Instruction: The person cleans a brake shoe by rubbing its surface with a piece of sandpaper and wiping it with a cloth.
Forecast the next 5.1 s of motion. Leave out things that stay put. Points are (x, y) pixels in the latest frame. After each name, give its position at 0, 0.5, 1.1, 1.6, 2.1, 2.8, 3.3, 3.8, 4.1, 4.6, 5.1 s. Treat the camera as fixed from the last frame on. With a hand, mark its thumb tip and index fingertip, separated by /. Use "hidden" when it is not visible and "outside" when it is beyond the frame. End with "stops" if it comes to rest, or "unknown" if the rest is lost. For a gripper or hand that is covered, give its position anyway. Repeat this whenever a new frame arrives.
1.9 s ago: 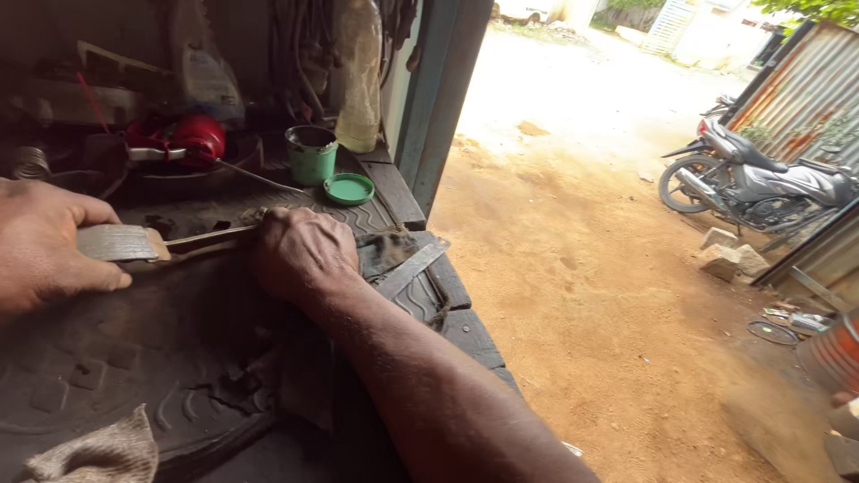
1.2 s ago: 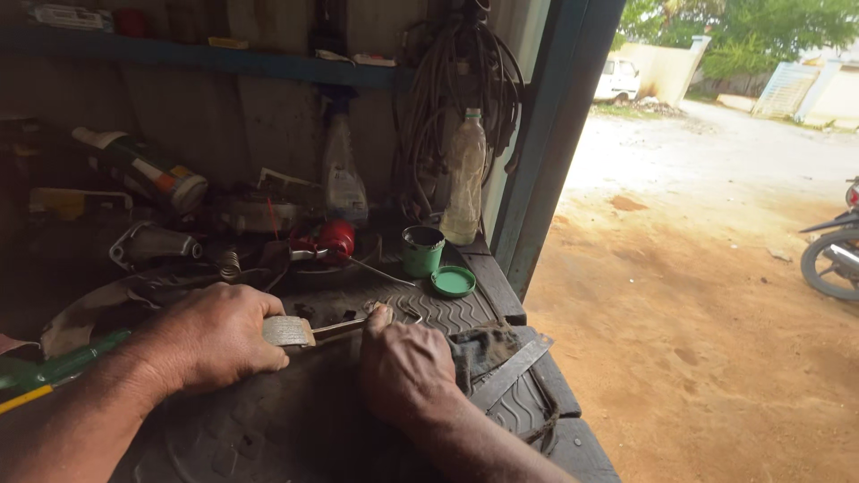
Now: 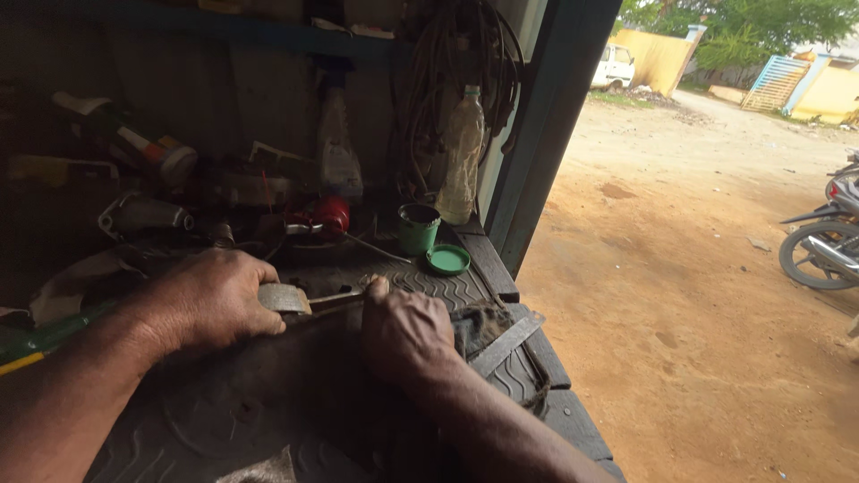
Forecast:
curved brake shoe with lever: (302, 301) (288, 292) (282, 285) (273, 287) (261, 277) (261, 295) (245, 303) (247, 294) (249, 290) (239, 302) (236, 300)
folded piece of sandpaper: (370, 282) (370, 284) (356, 281) (353, 277) (352, 273) (317, 290) (342, 291) (339, 292) (338, 292) (336, 292) (380, 263)
left hand: (276, 332)/(273, 303) (274, 315)/(251, 276) (260, 313)/(246, 281) (255, 310)/(246, 275) (265, 280)/(239, 270) (236, 278)/(234, 278) (225, 285)/(223, 290) (226, 279)/(222, 279) (228, 283)/(224, 283) (216, 293)/(209, 301) (233, 330)/(204, 291)
right hand: (377, 312)/(387, 277) (374, 308)/(382, 279) (366, 301)/(374, 301) (363, 299)/(360, 285) (367, 293)/(354, 270) (339, 311)/(334, 303) (356, 305)/(352, 306) (332, 306)/(341, 307) (341, 305)/(337, 303) (353, 307)/(332, 292) (398, 279)/(382, 261)

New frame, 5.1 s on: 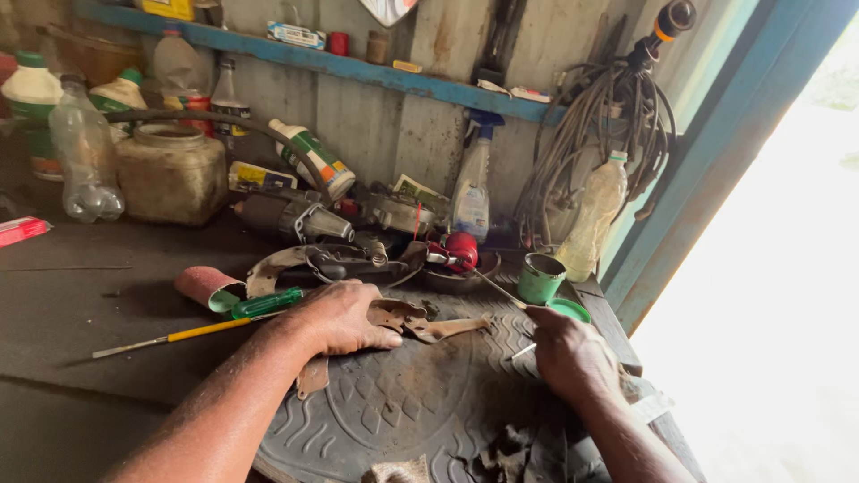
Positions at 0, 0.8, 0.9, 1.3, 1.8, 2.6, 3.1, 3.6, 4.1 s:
curved brake shoe with lever: (399, 317) (404, 320) (401, 317) (402, 320) (387, 315) (381, 325) (394, 337) (399, 327) (430, 329)
folded piece of sandpaper: (526, 310) (500, 330) (494, 325) (491, 327) (521, 311) (460, 311) (450, 319) (472, 330) (455, 288)
left hand: (396, 342)/(373, 303) (389, 338)/(382, 307) (388, 340)/(381, 306) (388, 337)/(387, 303) (351, 345)/(346, 308) (356, 332)/(361, 343) (371, 336)/(373, 350) (368, 236)/(381, 277) (402, 234)/(411, 284)
right hand: (543, 329)/(527, 308) (509, 327)/(500, 318) (504, 337)/(493, 331) (510, 339)/(492, 322) (536, 331)/(525, 314) (483, 339)/(465, 308) (478, 351)/(456, 312) (472, 337)/(470, 319) (477, 324)/(467, 290)

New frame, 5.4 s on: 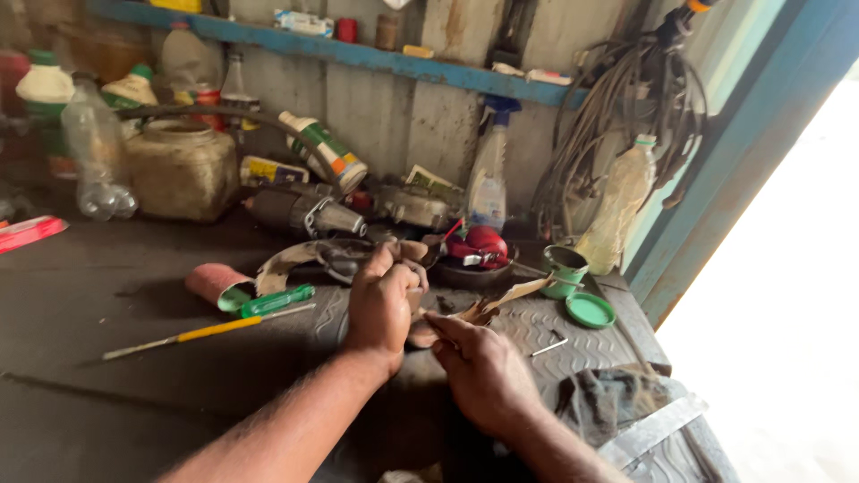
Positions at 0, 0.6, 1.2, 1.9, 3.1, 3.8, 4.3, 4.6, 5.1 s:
curved brake shoe with lever: (450, 322) (459, 316) (449, 311) (417, 323) (460, 308) (437, 329) (438, 320) (443, 315) (450, 324)
folded piece of sandpaper: (427, 315) (424, 315) (423, 319) (414, 315) (424, 314) (429, 310) (422, 307) (428, 303) (460, 286)
left hand: (409, 279)/(420, 258) (404, 288)/(413, 259) (401, 291)/(412, 261) (384, 279)/(392, 258) (380, 258)/(386, 257) (415, 283)/(423, 272) (407, 287)/(410, 261) (411, 285)/(414, 259) (403, 266)/(420, 249)
right hand: (430, 350)/(422, 317) (436, 349)/(428, 315) (433, 346)/(421, 314) (437, 340)/(418, 310) (440, 341)/(423, 312) (437, 337)/(425, 306) (442, 335)/(432, 302) (456, 328)/(441, 298) (482, 316)/(469, 289)

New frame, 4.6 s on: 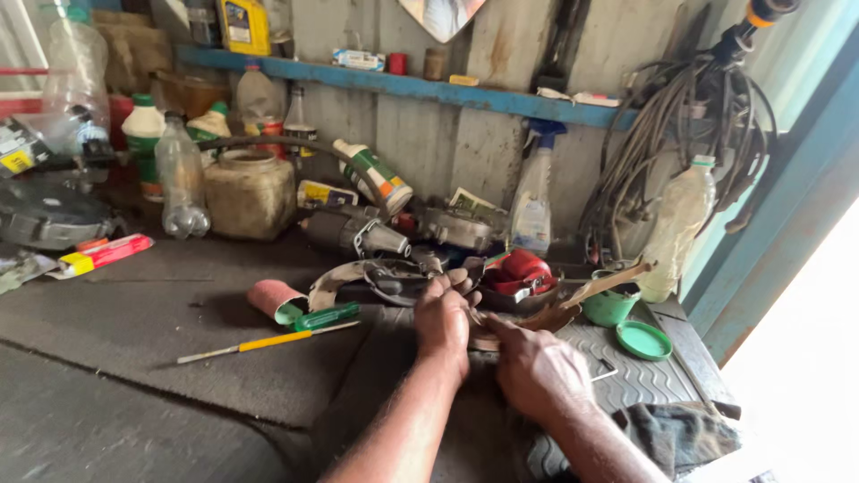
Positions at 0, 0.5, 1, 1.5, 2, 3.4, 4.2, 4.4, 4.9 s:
curved brake shoe with lever: (494, 331) (502, 339) (494, 340) (491, 338) (493, 333) (498, 350) (513, 349) (510, 349) (502, 347)
folded piece of sandpaper: (481, 318) (513, 302) (508, 307) (503, 312) (499, 317) (516, 325) (530, 322) (533, 321) (542, 320)
left hand: (463, 301)/(466, 276) (457, 281)/(473, 266) (464, 270)/(476, 257) (466, 270)/(480, 259) (471, 260)/(473, 271) (516, 249)/(498, 275) (523, 254)/(504, 274) (517, 253)/(497, 277) (497, 246)/(481, 270)
right hand: (508, 343)/(493, 314) (535, 332)/(521, 306) (499, 351)/(482, 320) (511, 350)/(491, 319) (511, 340)/(498, 315) (521, 354)/(513, 324) (565, 336)/(553, 319) (572, 332)/(559, 298) (558, 348)/(541, 325)

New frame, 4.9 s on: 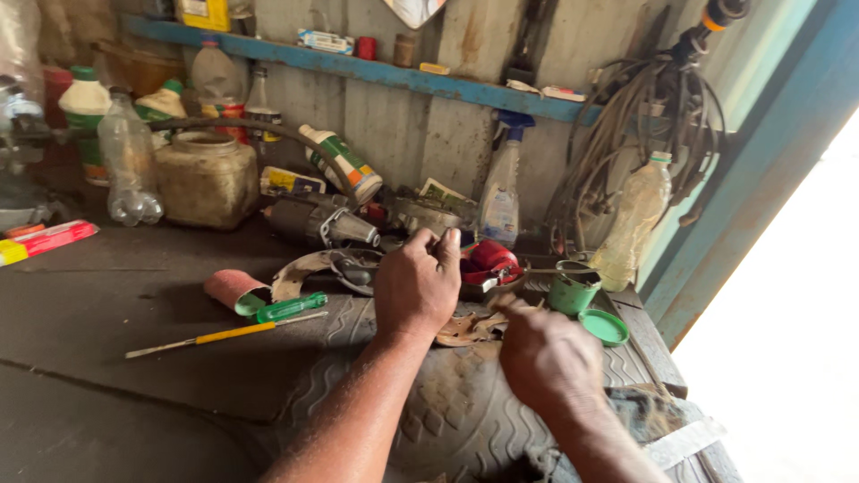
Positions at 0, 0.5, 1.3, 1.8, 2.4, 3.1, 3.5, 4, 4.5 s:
curved brake shoe with lever: (462, 329) (444, 326) (450, 329) (444, 329) (450, 333) (456, 325) (454, 333) (438, 319) (426, 297)
folded piece of sandpaper: (501, 302) (529, 291) (510, 276) (524, 298) (488, 313) (457, 336) (459, 328) (562, 360) (591, 384)
beige knitted cloth: hidden hidden hidden hidden hidden hidden hidden outside (444, 416)
left hand: (457, 229)/(441, 254) (399, 225)/(403, 255) (411, 240)/(397, 245) (408, 230)/(415, 247) (418, 214)/(414, 245) (427, 238)/(432, 255) (432, 240)/(437, 255) (405, 226)/(410, 245) (380, 209)/(388, 220)
right hand: (516, 329)/(500, 307) (532, 303)/(532, 288) (531, 294)/(512, 287) (542, 307)/(538, 300) (508, 321)/(506, 310) (471, 324)/(464, 314) (467, 330)/(461, 318) (556, 361)/(565, 343) outside

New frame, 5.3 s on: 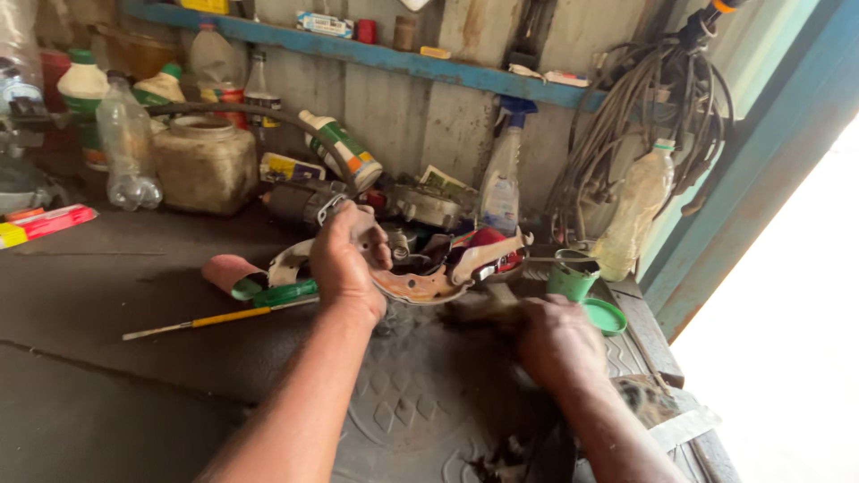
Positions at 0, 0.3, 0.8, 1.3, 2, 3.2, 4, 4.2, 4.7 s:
curved brake shoe with lever: (419, 286) (423, 299) (417, 284) (448, 323) (439, 331) (457, 324) (443, 331) (486, 342) (436, 324)
beige knitted cloth: (486, 310) (461, 318) (417, 290) (526, 307) (505, 315) (389, 370) (435, 255) (394, 255) (445, 321)
left hand: (347, 204)/(367, 213) (355, 212)/(375, 224) (403, 226)/(421, 243) (395, 230)/(411, 247) (401, 225)/(408, 244) (398, 224)/(410, 248) (403, 235)/(435, 243) (393, 234)/(427, 235) (408, 238)/(429, 255)
right hand: (523, 325)/(514, 310) (485, 342)/(480, 335) (433, 328)/(417, 302) (559, 297)/(546, 295) (543, 324)/(534, 306) (397, 376)/(388, 364) (466, 254)/(463, 226) (407, 266)/(403, 233) (484, 351)/(448, 335)

